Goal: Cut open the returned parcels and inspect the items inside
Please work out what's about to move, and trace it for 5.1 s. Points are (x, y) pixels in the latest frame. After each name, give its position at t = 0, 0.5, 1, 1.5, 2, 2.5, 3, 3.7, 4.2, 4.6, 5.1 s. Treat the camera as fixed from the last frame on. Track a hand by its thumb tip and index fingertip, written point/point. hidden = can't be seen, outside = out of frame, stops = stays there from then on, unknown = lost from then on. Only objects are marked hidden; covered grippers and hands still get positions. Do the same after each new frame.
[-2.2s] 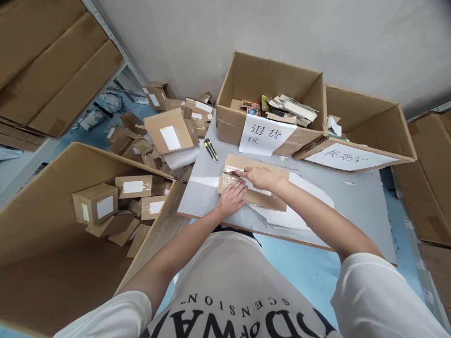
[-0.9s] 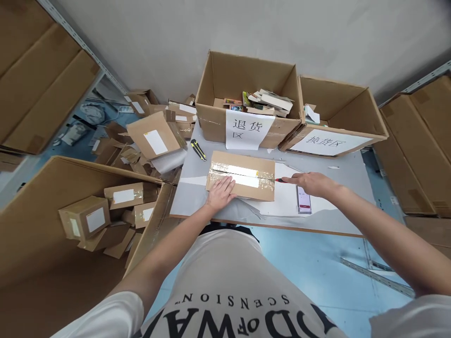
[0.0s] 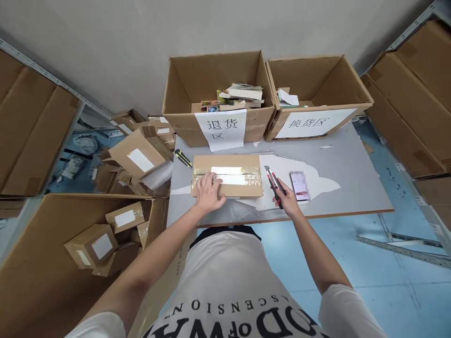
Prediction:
red and black utility knife: (274, 187) (273, 184) (274, 186) (279, 197) (282, 214) (282, 208) (267, 205) (275, 171) (250, 146) (256, 152) (259, 216)
left hand: (224, 195)/(222, 181) (234, 199)/(225, 174) (235, 198)/(224, 175) (235, 199)/(225, 176) (235, 201)/(225, 176) (220, 182)/(219, 171) (197, 155)/(199, 151) (193, 183)/(197, 179) (205, 213)/(207, 207) (208, 214)/(204, 204) (209, 156)/(205, 148)
right hand: (276, 189)/(278, 178) (275, 185)/(275, 175) (275, 189)/(274, 177) (281, 201)/(276, 189) (283, 217)/(278, 205) (283, 210)/(281, 207) (268, 206)/(269, 201) (273, 172)/(277, 171) (248, 146)/(252, 147) (254, 155)/(258, 154) (261, 217)/(260, 210)

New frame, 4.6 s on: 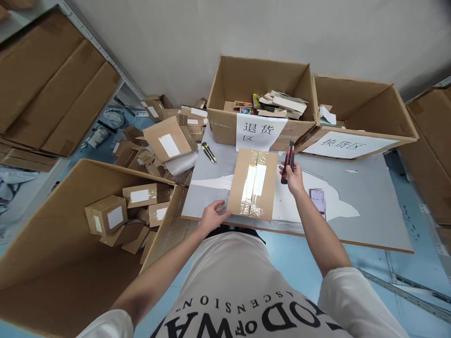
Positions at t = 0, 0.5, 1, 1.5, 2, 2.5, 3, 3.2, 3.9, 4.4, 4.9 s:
red and black utility knife: (288, 162) (282, 226) (279, 221) (298, 180) (291, 168) (299, 197) (297, 199) (297, 200) (297, 194) (302, 200) (304, 211)
left hand: (231, 212)/(226, 201) (241, 156)/(237, 148) (241, 151)/(242, 152) (217, 171)/(219, 170) (218, 192)/(219, 190) (242, 193)/(237, 172) (249, 204)/(243, 172) stops
right hand: (287, 165)/(289, 165) (285, 227)/(283, 220) (282, 222)/(280, 215) (296, 179)/(296, 178) (287, 164)/(286, 164) (299, 197)/(296, 193) (298, 199)/(297, 191) (298, 201)/(295, 192) (298, 200)/(298, 190) (304, 207)/(300, 195) (303, 214)/(299, 203)

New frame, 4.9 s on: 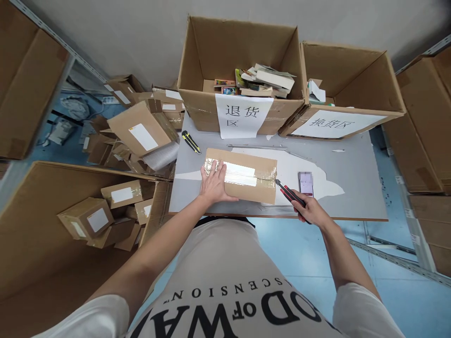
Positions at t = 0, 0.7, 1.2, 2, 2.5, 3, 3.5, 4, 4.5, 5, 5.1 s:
red and black utility knife: (292, 198) (289, 217) (290, 193) (279, 187) (280, 199) stops
left hand: (237, 197)/(226, 164) (235, 195)/(226, 164) (236, 199)/(229, 168) (233, 205)/(234, 188) (235, 209)/(234, 187) (234, 210)/(235, 187) (235, 210)/(235, 187) (237, 211)/(235, 187) (231, 211)/(233, 189) (231, 203)/(228, 177) (218, 200)/(212, 162)
right hand: (292, 202)/(288, 189) (289, 220)/(287, 206) (291, 202)/(293, 191) (278, 191)/(283, 181) (253, 179)/(254, 159) (259, 165)/(252, 159) (221, 164)/(217, 155) (216, 159)/(221, 158) (241, 139)/(244, 134) (253, 154)/(252, 143) (248, 170)/(245, 156)

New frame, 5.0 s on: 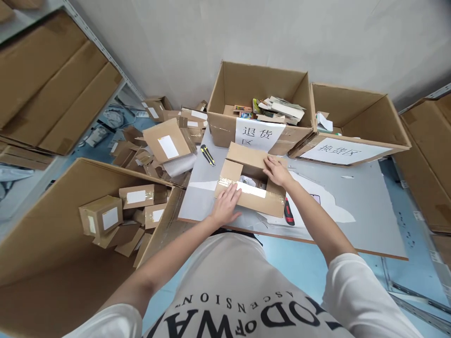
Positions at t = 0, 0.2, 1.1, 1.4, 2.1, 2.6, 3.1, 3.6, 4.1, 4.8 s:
taped cardboard parcel: (252, 184) (255, 184) (251, 184) (253, 186) (252, 187) (254, 189) (252, 178) (250, 178) (249, 176) (248, 174)
green and white product box: hidden hidden (246, 196) (246, 196) (246, 196) (246, 196) (246, 196) (246, 196) (246, 196) (211, 170)
left hand: (240, 213)/(240, 188) (229, 209)/(227, 173) (220, 200)/(224, 169) (214, 195)/(225, 169) (249, 200)/(248, 200) (239, 207)/(227, 181) (231, 201)/(218, 167) (227, 200)/(218, 165) (228, 198)/(223, 171) (228, 197)/(223, 171)
right hand: (264, 170)/(264, 161) (259, 184)/(257, 171) (249, 216)/(240, 206) (250, 228)/(246, 213) unknown

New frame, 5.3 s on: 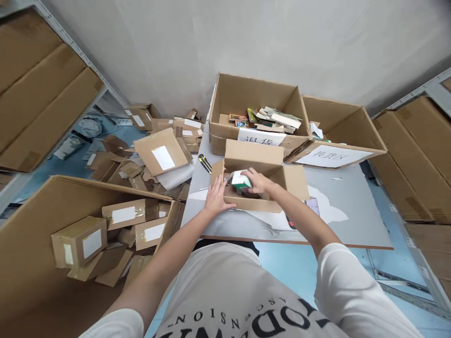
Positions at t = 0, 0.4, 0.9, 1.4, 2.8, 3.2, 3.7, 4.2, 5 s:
green and white product box: (241, 181) (306, 197) (315, 257) (288, 243) (278, 241) (278, 241) (277, 241) (274, 235) (268, 231)
left hand: (234, 206)/(228, 180) (235, 209)/(229, 182) (238, 213)/(241, 195) (260, 236)/(258, 211) (257, 237)/(257, 210) (256, 238)/(259, 211) (260, 242)/(267, 219) (257, 239)/(255, 223) (259, 236)/(255, 222)
right hand: (247, 191)/(241, 175) (292, 196)/(302, 174) (280, 238)/(285, 219) (265, 236)/(264, 220) (270, 205)/(267, 195) (274, 225)/(263, 220) (272, 229)/(263, 222) (275, 239)/(270, 227) (263, 230)/(256, 224)

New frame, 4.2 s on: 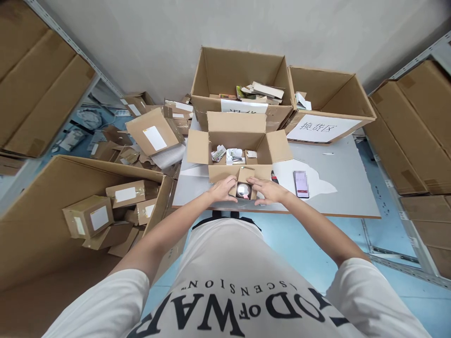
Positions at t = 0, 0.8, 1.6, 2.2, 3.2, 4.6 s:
green and white product box: (244, 190) (242, 190) (243, 191) (241, 195) (239, 200) (239, 200)
pink bottle: (243, 190) (242, 193) (244, 194) (247, 188) (259, 152) (253, 150)
left hand: (238, 203)/(236, 189) (240, 200)/(237, 189) (240, 202)/(240, 187) (244, 202)/(241, 187) (251, 177)/(249, 162) (236, 168)/(246, 166)
right hand: (255, 202)/(251, 192) (243, 195)/(237, 190) (246, 194)/(240, 192) (261, 186)/(245, 179) (272, 127)/(268, 121) (277, 130)/(269, 118)

